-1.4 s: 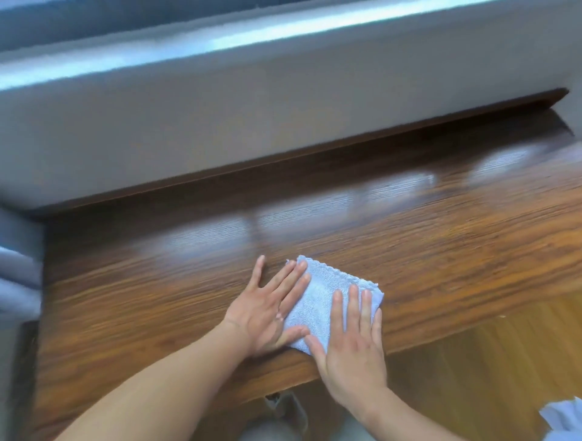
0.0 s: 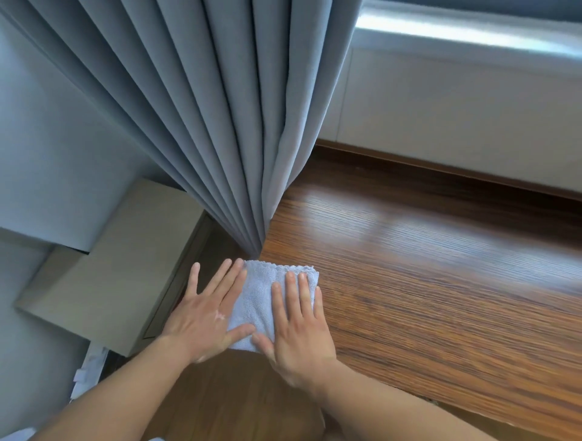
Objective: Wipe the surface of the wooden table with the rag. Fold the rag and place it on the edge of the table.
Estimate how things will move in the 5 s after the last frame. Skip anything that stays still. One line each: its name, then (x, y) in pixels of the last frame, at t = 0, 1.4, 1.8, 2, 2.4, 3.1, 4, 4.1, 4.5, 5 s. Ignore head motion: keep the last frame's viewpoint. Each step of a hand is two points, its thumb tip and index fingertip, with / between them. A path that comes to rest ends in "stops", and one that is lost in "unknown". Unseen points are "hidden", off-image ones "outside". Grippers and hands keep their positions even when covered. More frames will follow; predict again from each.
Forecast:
light blue-grey rag: (268, 305) (462, 285) (453, 235) (457, 231) (458, 226) (460, 219) (461, 222) (461, 222) (481, 214) (488, 205)
left hand: (251, 321)/(238, 273) (462, 256)/(469, 257) (468, 199)/(455, 193) (463, 199)/(475, 192) (466, 240)/(464, 217) (487, 255)/(472, 215) (495, 259)/(474, 222) (495, 256)/(475, 221) (515, 233)/(497, 189) outside/(557, 129)
right hand: (256, 331)/(280, 286) (546, 273)/(540, 274) (532, 203)/(529, 207) (541, 213)/(529, 200) (529, 254)/(526, 235) (504, 255)/(505, 215) (525, 254)/(523, 212) (522, 255)/(521, 213) (534, 248)/(532, 210) outside

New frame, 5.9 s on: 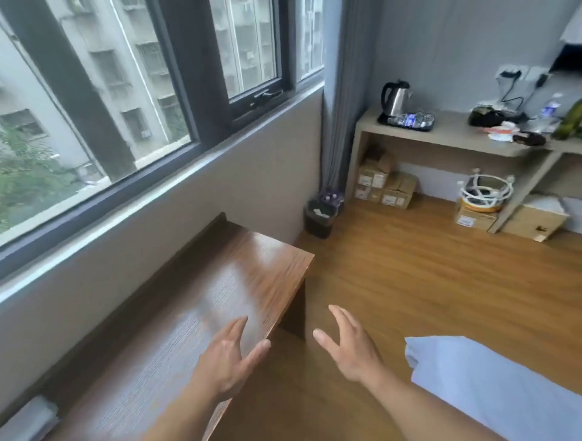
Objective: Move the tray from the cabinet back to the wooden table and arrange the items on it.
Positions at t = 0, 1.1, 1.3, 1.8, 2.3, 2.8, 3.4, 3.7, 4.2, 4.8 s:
black tray: (406, 122) (406, 122) (406, 122) (406, 122) (406, 122) (406, 122) (406, 121) (407, 121) (409, 120) (399, 110)
steel electric kettle: (397, 98) (397, 98) (397, 98) (397, 98) (397, 98) (397, 98) (399, 98) (400, 97) (399, 97) (387, 88)
clear drinking glass: hidden hidden hidden (430, 115) (430, 115) (430, 115) (429, 114) (429, 114) (428, 112) (413, 99)
clear drinking glass: hidden hidden hidden (420, 114) (420, 114) (420, 114) (419, 112) (419, 112) (417, 110) (402, 99)
water bottle with blue label: hidden (416, 118) (416, 118) (416, 118) (416, 118) (416, 118) (414, 118) (415, 118) (417, 117) (409, 105)
left hand: (266, 339)/(246, 313) (391, 175)/(386, 186) (395, 156)/(389, 168) (395, 125)/(389, 135) (391, 102)/(386, 115) (390, 101)/(381, 112) (388, 111)/(384, 116) (386, 111)/(388, 111) (387, 113)/(387, 115) (390, 105)/(375, 108)
right hand: (316, 329)/(331, 304) (427, 187)/(431, 196) (428, 167)/(431, 173) (419, 132)/(420, 139) (415, 110)/(416, 120) (427, 107)/(427, 115) (430, 111)/(432, 112) (430, 111)/(434, 116) (431, 110)/(435, 113) (421, 96)/(420, 98)

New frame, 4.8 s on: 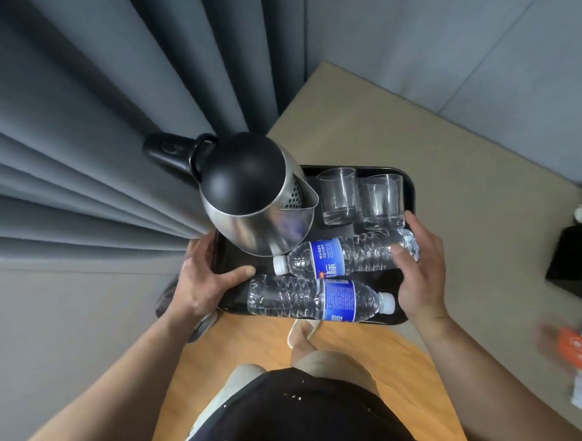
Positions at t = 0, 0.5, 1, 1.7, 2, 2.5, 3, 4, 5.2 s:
black tray: (313, 246) (185, 330) outside outside outside outside outside hidden hidden
steel electric kettle: (256, 194) (50, 324) outside outside outside hidden hidden hidden hidden
clear drinking glass: (382, 200) (231, 253) outside outside outside outside hidden hidden hidden
clear drinking glass: (338, 195) (184, 266) outside outside outside outside hidden hidden hidden
water bottle with blue label: (344, 256) (211, 335) outside outside outside outside outside hidden hidden
water bottle with blue label: (320, 299) (214, 386) outside outside outside outside outside hidden hidden
left hand: (259, 270)/(228, 235) (99, 411)/(74, 352) outside outside outside outside outside unknown
right hand: (396, 247)/(405, 213) (255, 312)/(263, 256) outside/(51, 432) outside outside outside outside unknown

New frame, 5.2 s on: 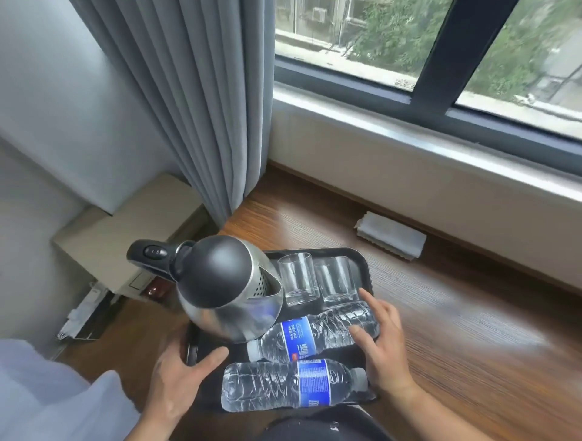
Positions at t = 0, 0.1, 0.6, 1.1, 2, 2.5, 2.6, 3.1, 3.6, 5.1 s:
black tray: (280, 327) (276, 307) (269, 260) (266, 249) (273, 237) (282, 222) (284, 221) stops
steel electric kettle: (228, 287) (225, 270) (238, 215) (250, 204) (258, 196) (267, 180) (270, 179) stops
clear drinking glass: (336, 280) (329, 266) (322, 241) (318, 243) (323, 232) (329, 214) (332, 213) (336, 215) (334, 210) (344, 215)
clear drinking glass: (298, 278) (293, 263) (292, 229) (295, 227) (300, 218) (307, 202) (310, 201) (313, 202) (319, 204) (319, 204)
water bottle with blue label: (312, 335) (306, 320) (294, 286) (287, 278) (292, 267) (300, 248) (303, 247) stops
water bottle with blue label: (294, 385) (286, 361) (263, 301) (254, 282) (263, 269) (273, 250) (276, 249) (277, 251) stops
left hand: (226, 352)/(205, 323) (226, 328)/(204, 307) (220, 255)/(212, 240) (225, 229)/(226, 223) (235, 227)/(233, 214) (247, 211)/(250, 194) (251, 208)/(251, 195) (254, 209)/(251, 197) (247, 206)/(242, 191) (276, 268)/(292, 239)
right hand: (349, 327)/(356, 290) (339, 309)/(348, 275) (317, 276)/(330, 251) (306, 271)/(320, 254) (312, 257)/(326, 243) (322, 237)/(337, 229) (326, 235)/(340, 228) (327, 234)/(342, 229) (331, 234)/(356, 225) (342, 228)/(351, 198)

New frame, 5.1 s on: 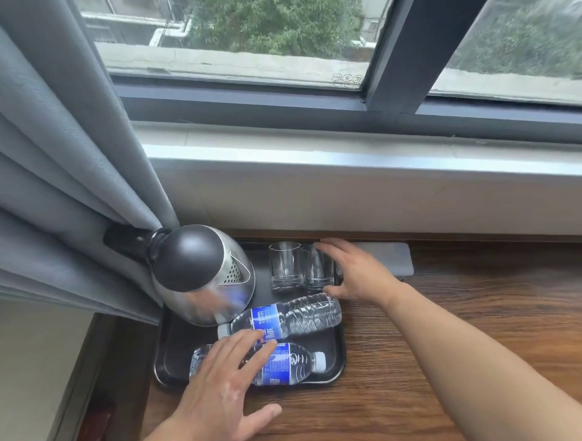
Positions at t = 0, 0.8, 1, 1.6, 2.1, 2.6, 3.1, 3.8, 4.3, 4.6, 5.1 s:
left hand: (279, 412)/(274, 345) (294, 384)/(289, 326) (294, 385)/(289, 327) (285, 397)/(280, 333) (287, 398)/(282, 333) (283, 401)/(280, 335) (284, 398)/(280, 332) (282, 403)/(281, 338) (280, 402)/(279, 337) (278, 403)/(278, 338) (231, 404)/(231, 348)
right hand: (325, 288)/(316, 241) (318, 263)/(323, 250) (323, 259)/(324, 253) (320, 280)/(320, 263) (292, 294)/(289, 248) (277, 289)/(271, 242) (267, 256)/(281, 250) (272, 282)/(284, 238) (281, 272)/(291, 234) (280, 274)/(293, 232) (321, 343)/(312, 299)

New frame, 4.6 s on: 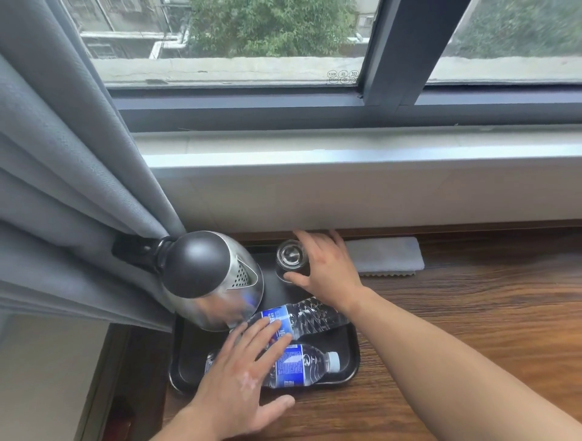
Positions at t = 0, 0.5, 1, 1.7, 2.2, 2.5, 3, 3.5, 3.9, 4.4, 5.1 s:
water bottle with blue label: (291, 321) (291, 321) (290, 320) (320, 311) (347, 323) (340, 320) (336, 315) (333, 319) (331, 314) (336, 311) (337, 314)
water bottle with blue label: (275, 366) (275, 366) (275, 365) (253, 369) (279, 330) (290, 330) (286, 328) (284, 331) (283, 329) (287, 324) (291, 335)
left hand: (293, 406)/(290, 340) (246, 408)/(243, 352) (241, 419)/(244, 358) (215, 408)/(218, 362) (285, 385)/(265, 338) (300, 371)/(284, 334) (301, 367)/(288, 333) (302, 373)/(284, 326) (307, 370)/(288, 332) (312, 368)/(288, 334) (315, 381)/(300, 342)
right hand: (287, 275)/(298, 233) (333, 343)/(321, 299) (320, 313)/(311, 300) (342, 350)/(346, 305) (330, 371)/(342, 337) (323, 365)/(335, 334) (318, 362)/(330, 334) (328, 369)/(344, 304) (321, 363)/(331, 331) (315, 367)/(329, 332) (322, 372)/(329, 341)

